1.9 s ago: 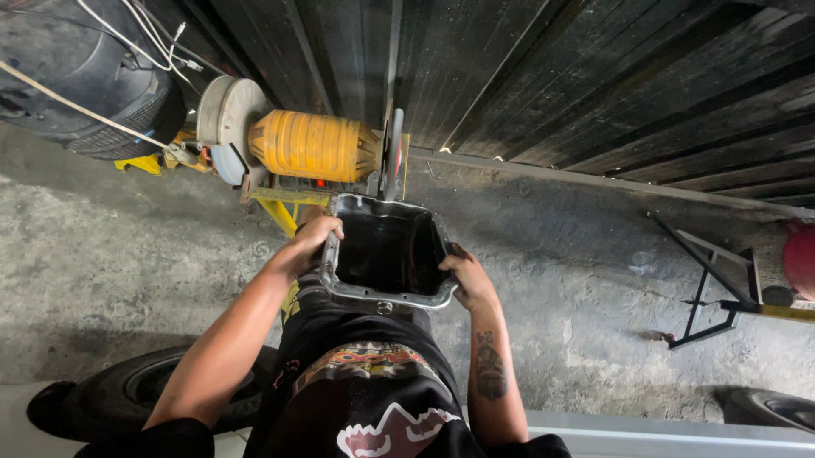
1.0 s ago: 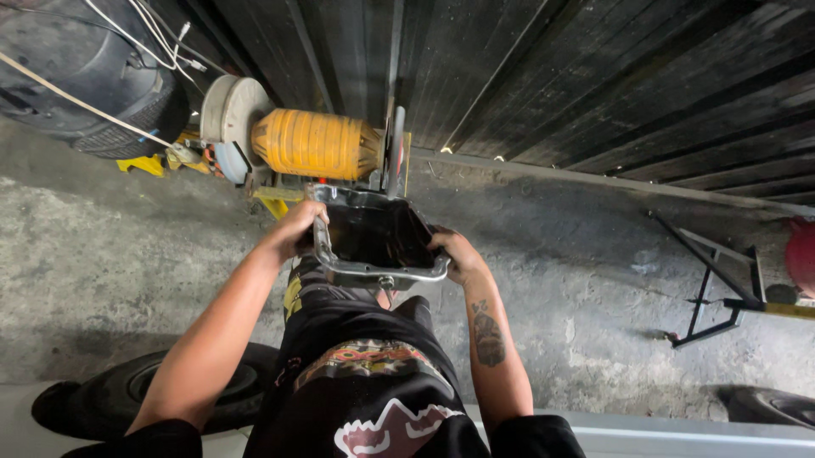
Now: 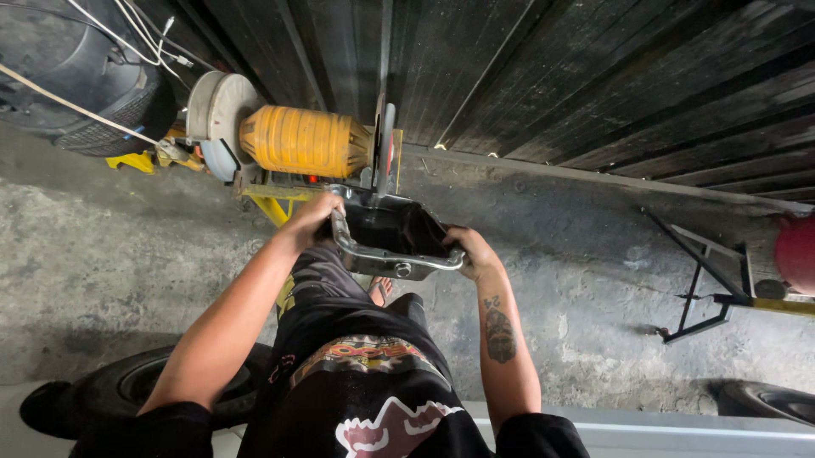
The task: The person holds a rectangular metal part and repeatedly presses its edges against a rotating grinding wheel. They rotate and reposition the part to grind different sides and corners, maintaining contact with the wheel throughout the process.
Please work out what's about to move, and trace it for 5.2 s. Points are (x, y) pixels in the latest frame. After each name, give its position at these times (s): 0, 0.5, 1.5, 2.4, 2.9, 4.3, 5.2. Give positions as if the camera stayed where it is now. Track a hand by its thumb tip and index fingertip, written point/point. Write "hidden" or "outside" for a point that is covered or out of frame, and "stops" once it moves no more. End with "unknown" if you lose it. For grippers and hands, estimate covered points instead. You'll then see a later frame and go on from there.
black metal oil pan: (392, 233) (390, 238) (411, 281) (418, 245) (351, 262) (333, 267) (355, 266)
left hand: (342, 208)/(341, 214) (339, 216)/(337, 221) (359, 267)/(361, 243) (350, 250)/(352, 191) (288, 267)/(285, 227) (268, 291)/(272, 297) (283, 278)/(285, 280)
right hand: (448, 241)/(435, 233) (444, 248)/(430, 235) (468, 302)/(484, 263) (508, 223)/(503, 215) (439, 245)/(428, 245) (396, 217)/(391, 217) (420, 227)/(411, 225)

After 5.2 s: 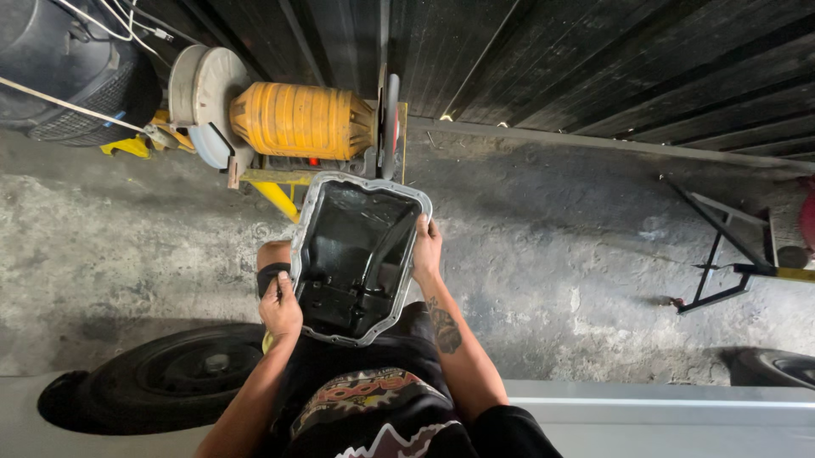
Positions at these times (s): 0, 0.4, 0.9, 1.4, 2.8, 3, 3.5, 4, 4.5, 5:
black metal oil pan: (357, 258) (366, 256) (368, 254) (375, 256) (355, 254) (348, 249) (362, 227) (371, 225) (376, 221) (381, 220)
left hand: (283, 273)/(286, 275) (289, 266)/(291, 265) (293, 263)/(296, 264) (300, 259)/(304, 263) (287, 258)/(289, 268) (274, 253)/(277, 246) (293, 208)/(298, 210) (302, 205)/(308, 211) (304, 206)/(306, 215) (311, 200)/(317, 209)
right hand: (423, 217)/(413, 213) (433, 220)/(426, 215) (437, 222)/(427, 218) (447, 236)/(438, 228) (424, 209)/(425, 204) (418, 203)/(421, 199) (424, 202)/(421, 213) (426, 201)/(421, 205) (429, 194)/(428, 201) (435, 198)/(431, 205)

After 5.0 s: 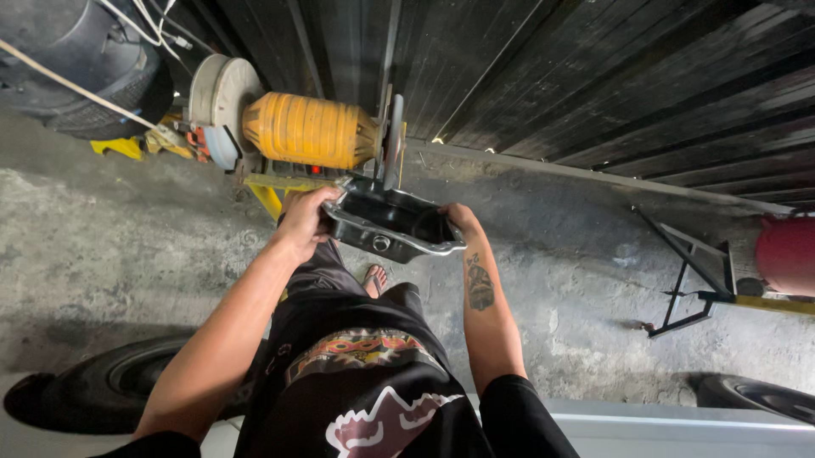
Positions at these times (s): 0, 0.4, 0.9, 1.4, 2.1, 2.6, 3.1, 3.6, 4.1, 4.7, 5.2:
black metal oil pan: (391, 221) (407, 225) (391, 222) (394, 228) (390, 247) (384, 255) (373, 251) (371, 245) (377, 244) (398, 261) (439, 242)
left hand: (335, 192)/(339, 202) (353, 195)/(354, 206) (330, 195)/(330, 205) (331, 209)/(324, 221) (319, 246)/(322, 237) (319, 250)/(321, 251) (302, 247)/(305, 242) (307, 244)/(307, 247) (312, 243)/(314, 238) (329, 259)/(326, 263) (354, 253)/(349, 256)
right hand: (438, 207)/(433, 213) (453, 213)/(446, 218) (441, 206)/(435, 211) (448, 211)/(443, 216) (455, 217)/(449, 214) (450, 224)/(451, 217) (437, 221)/(438, 213) (431, 215)/(429, 208) (436, 216)/(434, 210) (467, 232)/(479, 217) (510, 242)/(536, 227)

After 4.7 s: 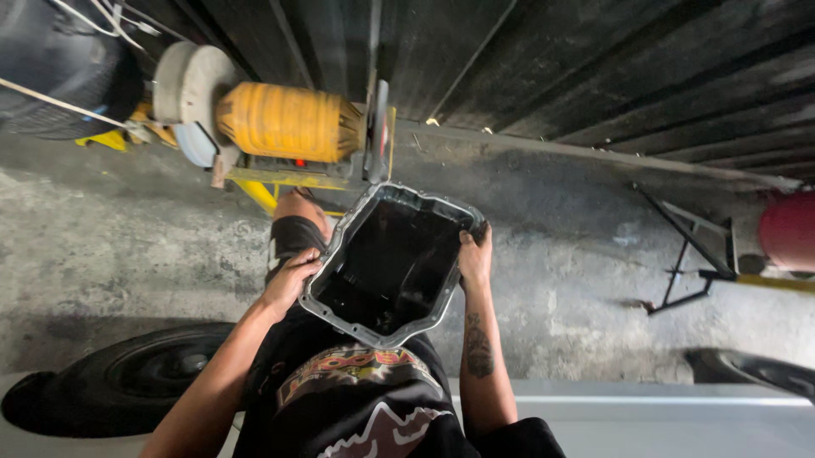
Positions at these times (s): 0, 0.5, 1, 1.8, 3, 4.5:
black metal oil pan: (392, 265) (433, 247) (426, 226) (340, 260) (323, 225) (324, 246)
left hand: (320, 265)/(317, 269) (345, 259)/(340, 262) (361, 288)/(353, 281) (272, 293)/(273, 285) (245, 247)/(247, 251) (249, 274)/(246, 277)
right hand: (464, 231)/(476, 215) (507, 246)/(535, 229) (515, 266)/(544, 254) (424, 232)/(429, 222) (406, 207)/(390, 203) (414, 232)/(399, 223)

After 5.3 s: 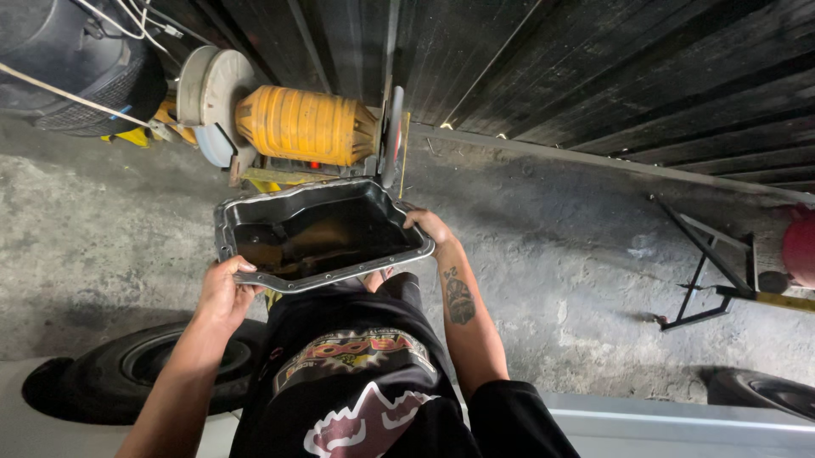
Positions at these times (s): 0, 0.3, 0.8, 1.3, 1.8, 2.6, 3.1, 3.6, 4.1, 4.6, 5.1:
black metal oil pan: (321, 235) (327, 242) (335, 255) (336, 254) (354, 248) (379, 249) (363, 243) (376, 245) (395, 245) (418, 252) (428, 261)
left hand: (247, 264)/(244, 268) (250, 275)/(248, 279) (251, 287)/(244, 291) (256, 286)/(252, 279) (274, 268)/(270, 268) (310, 264)/(309, 259) (298, 265)/(293, 261) (311, 262)/(311, 243) (327, 258)/(331, 238) (350, 257)/(352, 241) (359, 256)/(371, 234)
right hand: (405, 222)/(394, 215) (412, 233)/(398, 216) (420, 254)/(411, 228) (418, 257)/(411, 227) (434, 258)/(429, 229) (453, 271)/(461, 243) (438, 254)/(441, 225) (447, 264)/(452, 234) (461, 274)/(468, 242) (481, 288)/(494, 258) (485, 305)/(499, 274)

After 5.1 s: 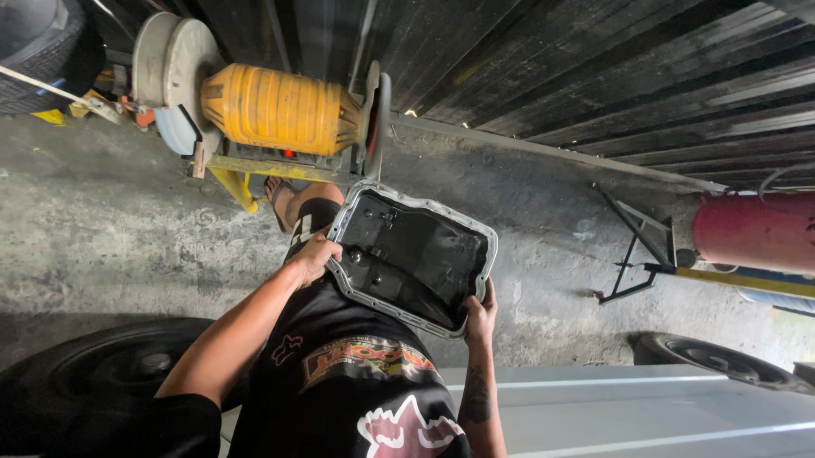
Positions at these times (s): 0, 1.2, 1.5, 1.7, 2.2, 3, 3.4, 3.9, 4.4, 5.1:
black metal oil pan: (411, 258) (404, 250) (383, 238) (370, 234) (352, 234) (314, 236) (298, 213) (307, 203) (308, 205) (329, 210)
left hand: (340, 254)/(352, 231) (333, 251)/(343, 231) (313, 255)/(319, 225) (304, 256)/(307, 224) (286, 268)/(284, 234) (234, 269)/(232, 273) (207, 224)/(207, 229) (222, 199)/(224, 206) (217, 206)/(223, 208) (243, 205)/(251, 207)
right hand: (468, 300)/(480, 270) (462, 289)/(474, 261) (452, 264)/(457, 233) (442, 257)/(444, 225) (424, 251)/(422, 217) (399, 227)/(396, 203) (389, 213)/(385, 209) (401, 209)/(379, 203) (399, 214)/(379, 203) (417, 226)/(395, 212)

